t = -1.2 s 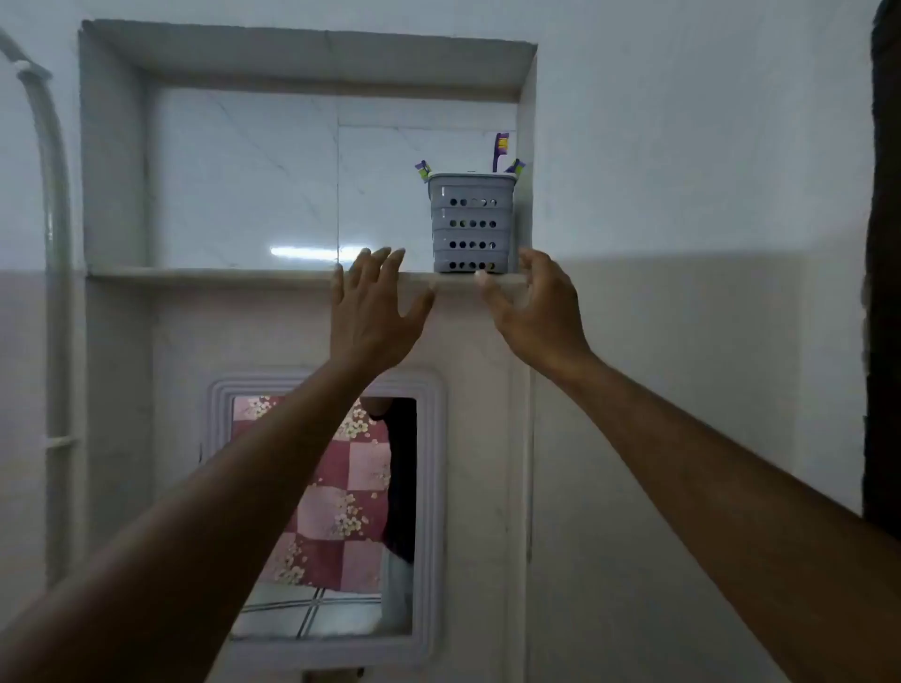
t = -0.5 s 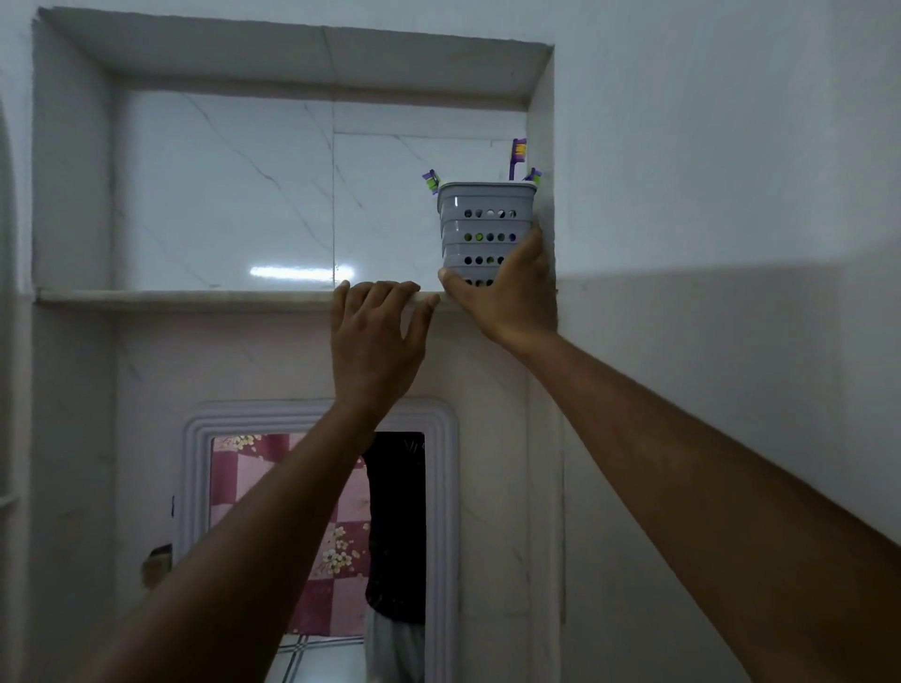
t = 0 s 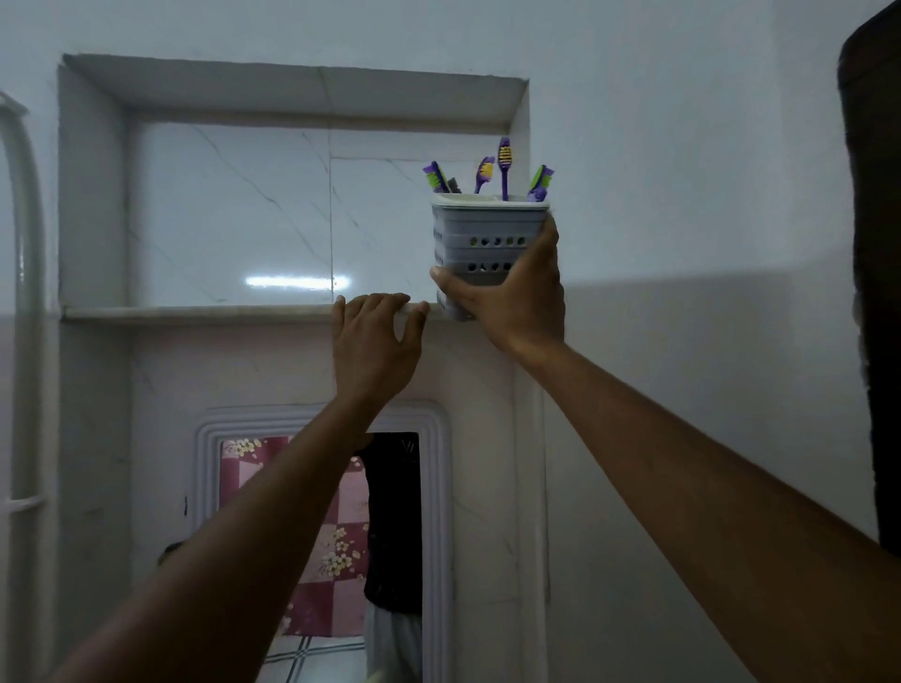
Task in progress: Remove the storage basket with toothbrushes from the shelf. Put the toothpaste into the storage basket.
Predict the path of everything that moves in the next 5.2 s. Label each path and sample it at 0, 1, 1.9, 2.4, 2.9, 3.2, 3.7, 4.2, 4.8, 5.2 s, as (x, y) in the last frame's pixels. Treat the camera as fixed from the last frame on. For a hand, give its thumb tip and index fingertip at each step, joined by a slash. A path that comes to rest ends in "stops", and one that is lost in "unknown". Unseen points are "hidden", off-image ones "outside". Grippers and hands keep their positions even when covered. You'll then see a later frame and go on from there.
gray toothbrush storage basket: (491, 256) outside outside outside outside outside outside outside outside outside
left hand: (422, 304)/(405, 298) outside outside outside outside outside outside outside outside outside
right hand: (431, 267)/(544, 210) outside outside outside outside outside outside outside outside outside

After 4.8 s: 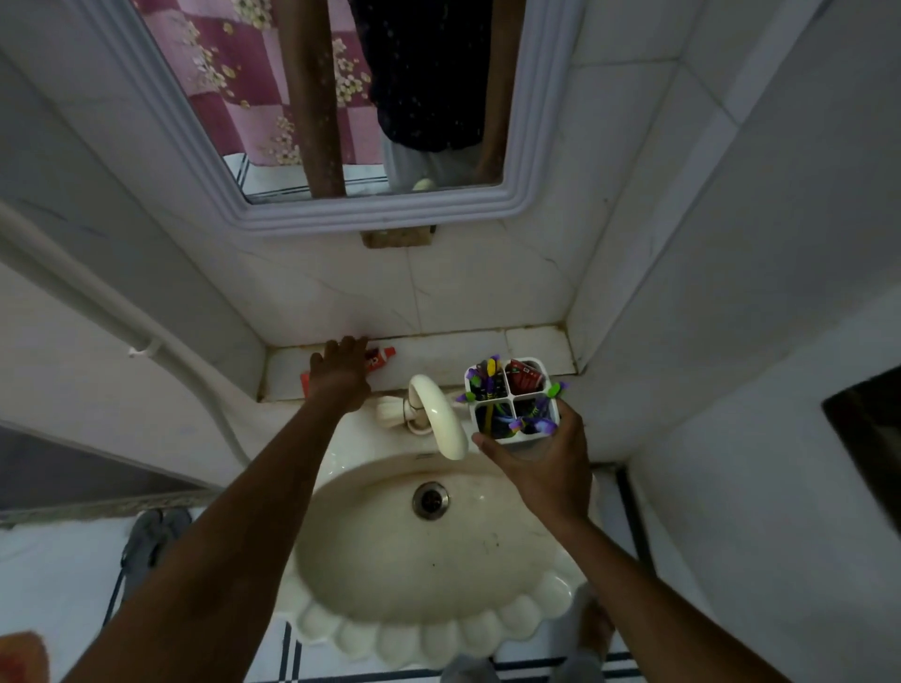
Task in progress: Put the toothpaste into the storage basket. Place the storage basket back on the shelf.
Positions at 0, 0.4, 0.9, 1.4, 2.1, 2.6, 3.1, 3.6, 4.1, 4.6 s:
gray toothbrush storage basket: (511, 403) (511, 407) (519, 409) (525, 409) (518, 413) (540, 380) (665, 187) hidden hidden hidden
red toothpaste tube with white cap: (524, 376) (525, 380) (530, 381) (531, 380) (529, 380) (558, 329) outside hidden hidden hidden
orange-red toothpaste tube with red cap: (352, 368) (383, 330) (487, 399) (502, 408) (500, 411) (525, 346) (663, 55) hidden hidden hidden
left hand: (360, 381)/(361, 342) (382, 340)/(371, 325) (472, 390)/(468, 379) (490, 400)/(480, 388) (487, 375)/(486, 370) (461, 329)/(442, 306) (489, 108)/(423, 49) unknown
right hand: (476, 439)/(548, 401) (476, 443)/(551, 402) (478, 441)/(552, 398) (480, 439)/(555, 393) (473, 450)/(567, 385) (499, 389)/(582, 340) (618, 148)/(758, 74) unknown

